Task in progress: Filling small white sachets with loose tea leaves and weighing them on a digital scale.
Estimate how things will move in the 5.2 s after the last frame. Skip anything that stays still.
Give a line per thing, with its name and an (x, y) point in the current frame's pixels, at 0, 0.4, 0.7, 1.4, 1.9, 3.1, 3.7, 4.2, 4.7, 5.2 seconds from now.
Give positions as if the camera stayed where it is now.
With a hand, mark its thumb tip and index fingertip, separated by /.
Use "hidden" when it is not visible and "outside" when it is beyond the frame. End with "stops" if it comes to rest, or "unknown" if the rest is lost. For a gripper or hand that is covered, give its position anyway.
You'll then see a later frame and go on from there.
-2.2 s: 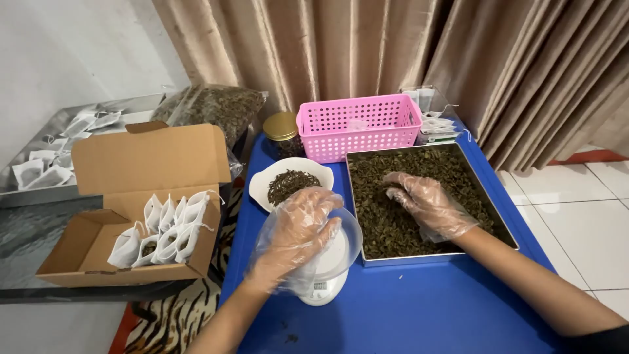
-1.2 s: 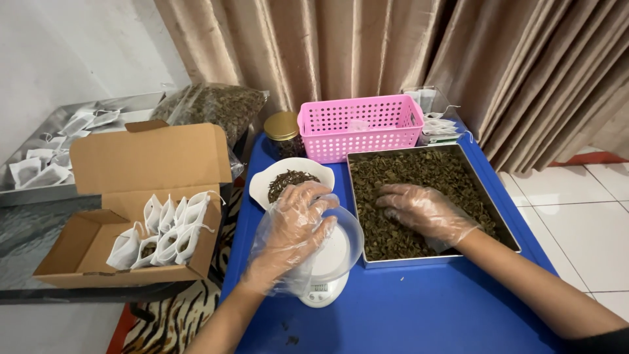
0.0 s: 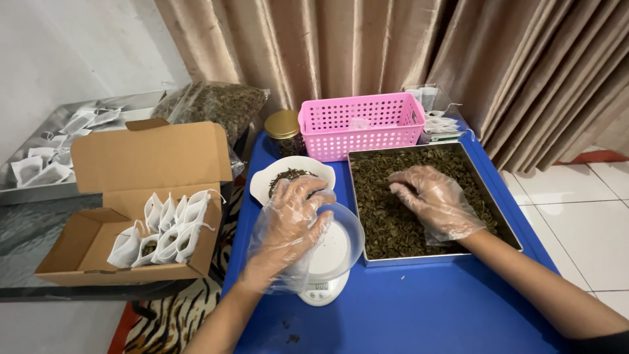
right hand: (393, 190)/(390, 181) (392, 212)/(385, 192) (392, 201)/(385, 188) (392, 197)/(384, 182) (392, 195)/(386, 182) (397, 195)/(389, 185) (394, 196)/(384, 182) (408, 201)/(397, 184) (391, 204)/(390, 192) (397, 193)/(389, 186)

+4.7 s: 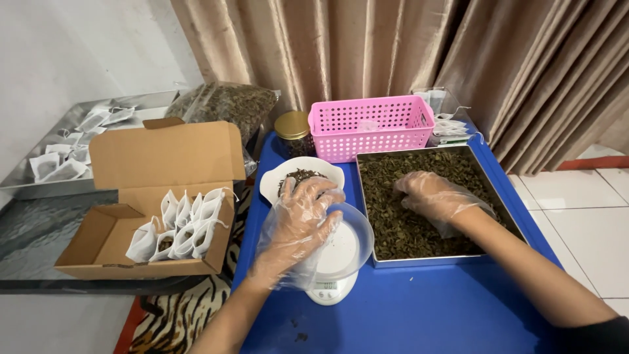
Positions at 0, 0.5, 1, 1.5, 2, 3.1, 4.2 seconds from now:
left hand: (338, 214)/(340, 203) (337, 214)/(339, 204) (337, 214)/(339, 203) (337, 213)/(339, 203) (333, 210)/(334, 201) (327, 198)/(326, 189) (337, 225)/(341, 212)
right hand: (400, 205)/(399, 193) (407, 194)/(399, 187) (402, 213)/(388, 194) (404, 199)/(398, 192) (409, 192)/(401, 187) (329, 239)/(335, 234) (405, 188)/(394, 184)

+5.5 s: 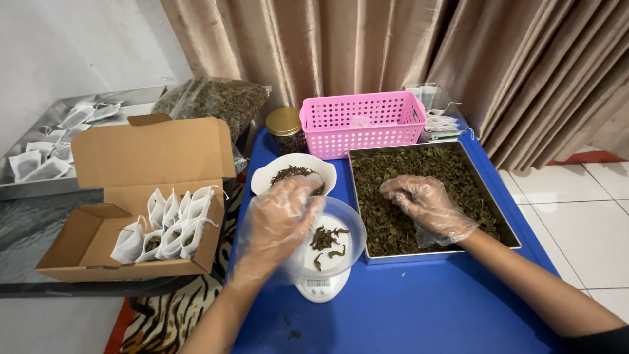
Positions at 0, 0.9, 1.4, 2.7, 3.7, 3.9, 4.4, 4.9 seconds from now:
white drawstring tea sachet: hidden hidden hidden hidden hidden (358, 122) (359, 112) (345, 221)
left hand: (322, 199)/(318, 190) (318, 193)/(316, 189) (316, 196)/(317, 183) (320, 199)/(323, 190) (322, 198)/(321, 193) (322, 200)/(322, 197) (326, 202)/(326, 198) (333, 214)/(332, 195)
right hand: (395, 194)/(381, 190) (395, 197)/(383, 193) (396, 197)/(382, 193) (338, 129)/(354, 133) (359, 128)/(356, 126) (359, 126)/(359, 127) (362, 100)/(356, 86) (353, 205)/(343, 190)

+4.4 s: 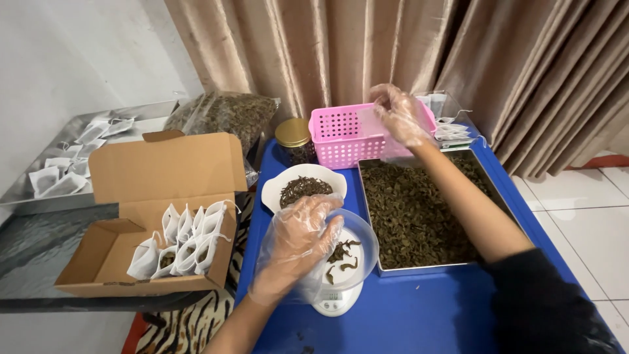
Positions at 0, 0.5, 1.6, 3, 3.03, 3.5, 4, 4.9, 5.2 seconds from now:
white drawstring tea sachet: (371, 121) (360, 233) (350, 219) (353, 230) (353, 230) (351, 227) (353, 224) (359, 213) (358, 225)
left hand: (341, 215)/(340, 211) (348, 227)/(346, 207) (348, 219)/(347, 218) (355, 227)/(355, 224) (354, 225)/(354, 223) (353, 219)/(347, 223) (351, 218)/(349, 218) (360, 230)/(354, 232) (359, 231)/(356, 228)
right hand: (373, 109)/(366, 96) (368, 217)/(357, 202) (362, 227)/(360, 211) (357, 226)/(363, 219) (358, 225)/(364, 218) (359, 220)/(362, 220) (367, 209)/(364, 206) (368, 211)/(373, 209) (363, 223)/(362, 222)

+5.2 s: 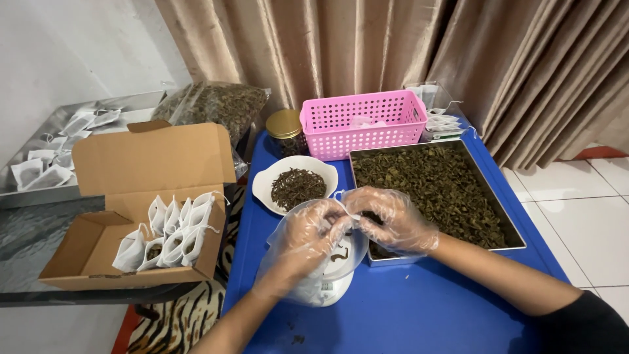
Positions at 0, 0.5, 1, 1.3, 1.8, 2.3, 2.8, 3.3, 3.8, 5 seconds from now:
white drawstring tea sachet: (346, 215) (342, 217) (346, 220) (346, 220) (343, 222) (338, 218) (333, 221) (335, 225) (335, 220) (349, 224)
left hand: (347, 222)/(344, 219) (345, 223)/(343, 218) (343, 222)/(341, 222) (343, 221)/(339, 222) (346, 223)/(339, 228) (339, 221)/(332, 223) (342, 228)/(335, 226) (334, 220)/(333, 228) (336, 218)/(331, 217) (346, 226)/(349, 215)
right hand: (350, 213)/(349, 212) (350, 224)/(343, 212) (347, 225)/(345, 217) (346, 222)/(344, 218) (344, 223)/(347, 223) (356, 223)/(351, 213) (349, 243)/(329, 226) (351, 218)/(338, 200) (354, 242)/(339, 220) (349, 231)/(338, 195)

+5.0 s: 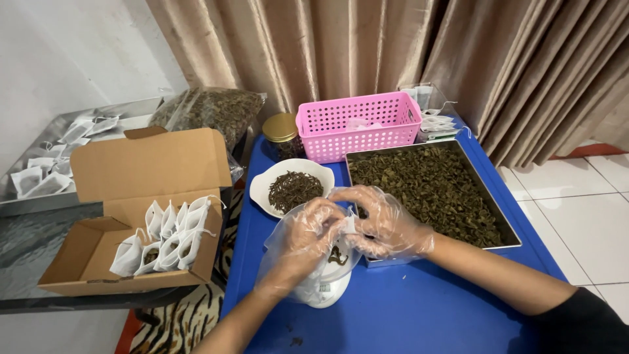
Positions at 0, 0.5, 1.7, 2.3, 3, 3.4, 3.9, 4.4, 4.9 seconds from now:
white drawstring tea sachet: (344, 225) (341, 226) (341, 231) (317, 212) (309, 209) (316, 168) (345, 182) (340, 183) (336, 185)
left hand: (341, 227)/(343, 216) (340, 223)/(342, 208) (349, 248)/(352, 230) (340, 218)/(324, 213) (333, 209)/(321, 207) (346, 171)/(333, 169) (374, 195)/(368, 180) (363, 218)/(357, 205) (357, 210)/(363, 168)
right hand: (344, 233)/(333, 196) (345, 238)/(331, 184) (363, 251)/(331, 239) (344, 219)/(336, 209) (341, 237)/(344, 232) (336, 225)/(341, 222) (357, 167)/(347, 164) (352, 171)/(343, 166) (342, 173)/(332, 171)

